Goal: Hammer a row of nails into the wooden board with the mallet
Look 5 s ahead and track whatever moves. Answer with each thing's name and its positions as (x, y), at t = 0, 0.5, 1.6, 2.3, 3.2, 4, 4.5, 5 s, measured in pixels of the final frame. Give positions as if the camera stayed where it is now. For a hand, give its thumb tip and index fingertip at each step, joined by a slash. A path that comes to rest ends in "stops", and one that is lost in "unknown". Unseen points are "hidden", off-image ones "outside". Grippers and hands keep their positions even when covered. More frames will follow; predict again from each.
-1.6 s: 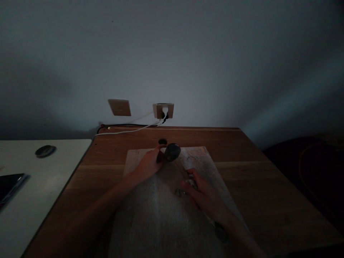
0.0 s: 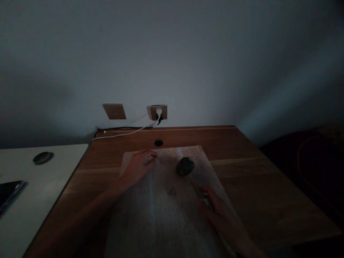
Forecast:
black rubber mallet with taped wooden handle: (195, 186) (188, 182) (169, 171) (196, 178) (193, 187) (169, 173) (163, 173) (194, 182)
left hand: (154, 159)/(158, 158) (153, 161)/(156, 161) (152, 163)/(155, 155) (171, 203)/(171, 200) (147, 160)/(151, 159) (146, 163)/(150, 159) (144, 165)/(150, 153) (150, 167)/(152, 159)
right hand: (197, 197)/(195, 191) (191, 194)/(189, 189) (170, 182)/(169, 178) (194, 189)/(195, 185) (197, 201)/(196, 192) (167, 182)/(168, 180) (162, 183)/(164, 182) (195, 193)/(195, 186)

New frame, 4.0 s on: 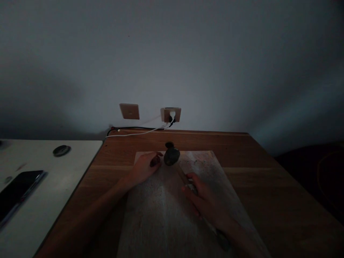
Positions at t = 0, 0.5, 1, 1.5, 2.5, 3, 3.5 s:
black rubber mallet with taped wooden handle: (182, 176) (176, 174) (208, 187) (212, 187) (181, 181) (167, 172) (169, 173)
small metal nail: (186, 194) (186, 194) (186, 194) (174, 182) (154, 162) hidden hidden
left hand: (158, 163)/(161, 160) (155, 165)/(161, 154) (162, 168)/(165, 160) (184, 201)/(183, 202) (152, 164)/(154, 164) (149, 165)/(152, 155) (149, 164)/(151, 157)
right hand: (181, 185)/(181, 183) (176, 186)/(177, 184) (210, 199)/(207, 192) (213, 200)/(212, 194) (181, 193)/(181, 191) (167, 183)/(168, 182) (169, 186)/(171, 185)

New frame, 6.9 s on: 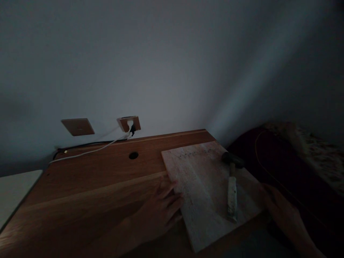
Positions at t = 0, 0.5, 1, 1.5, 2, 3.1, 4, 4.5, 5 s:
black rubber mallet with taped wooden handle: (232, 176) (232, 176) (174, 200) (180, 201) (175, 201) stops
wooden board: (210, 185) (150, 210) stops
left hand: (180, 219)/(186, 202) (86, 252)/(108, 232) (102, 197)/(110, 189) (115, 178)/(121, 177) (120, 174)/(123, 174) unknown

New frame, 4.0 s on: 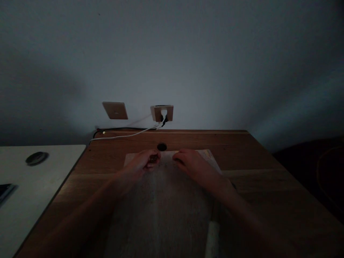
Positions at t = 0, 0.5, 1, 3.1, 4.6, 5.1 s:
black rubber mallet with taped wooden handle: (216, 211) (216, 211) (216, 211) (216, 211) (219, 221) (233, 216)
wooden board: (173, 204) (173, 204) (173, 204) (99, 211) (171, 210) (171, 210)
bunch of small metal nails: hidden hidden (175, 182) (187, 210) stops
left hand: (157, 152)/(159, 159) (171, 159)/(168, 162) unknown
right hand: (178, 161)/(173, 165) (189, 168)/(184, 166) (179, 175)/(168, 177) (160, 243)/(156, 223) (212, 241)/(216, 234) unknown

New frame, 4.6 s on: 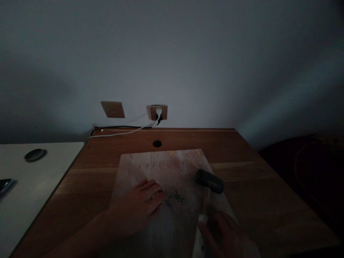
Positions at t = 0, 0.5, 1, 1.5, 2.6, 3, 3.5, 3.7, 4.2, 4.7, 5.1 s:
black rubber mallet with taped wooden handle: (205, 204) (218, 199) (230, 194) (227, 193) (219, 178) (215, 177) (215, 177) (221, 182) (223, 185) (220, 191) (221, 191)
left hand: (157, 203)/(165, 198) (166, 202)/(173, 203) (168, 195)/(172, 197) (190, 159)/(195, 158) (188, 164)/(196, 157) (189, 164)/(197, 156) (188, 164)/(195, 155) (182, 174)/(190, 172) (179, 191)/(183, 193) (182, 168)/(187, 167) (182, 162)/(186, 162)

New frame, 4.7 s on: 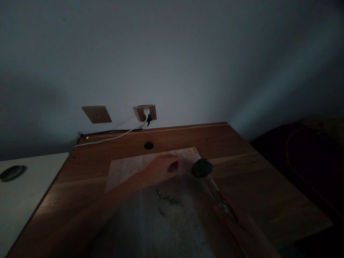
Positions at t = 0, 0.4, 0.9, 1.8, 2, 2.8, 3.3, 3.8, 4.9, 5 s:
black rubber mallet with taped wooden handle: (213, 190) (214, 190) (213, 189) (195, 178) (202, 183) (209, 193) (208, 190) (192, 179) (201, 186) (201, 185)
left hand: (175, 170)/(180, 168) (175, 163)/(179, 163) (175, 163)/(179, 163) (172, 166)/(178, 155) (162, 185)/(168, 179) (165, 166)/(167, 167) (169, 166)/(171, 168) (167, 165)/(174, 158) (171, 202)/(174, 199) (172, 202)/(175, 199)
right hand: (216, 205)/(213, 194) (216, 205)/(213, 195) (215, 203)/(212, 192) (196, 189)/(195, 180) (203, 195)/(201, 185) (211, 208)/(209, 197) (208, 204)/(206, 195) (190, 190)/(188, 183) (200, 199)/(198, 192) (200, 199)/(199, 192)

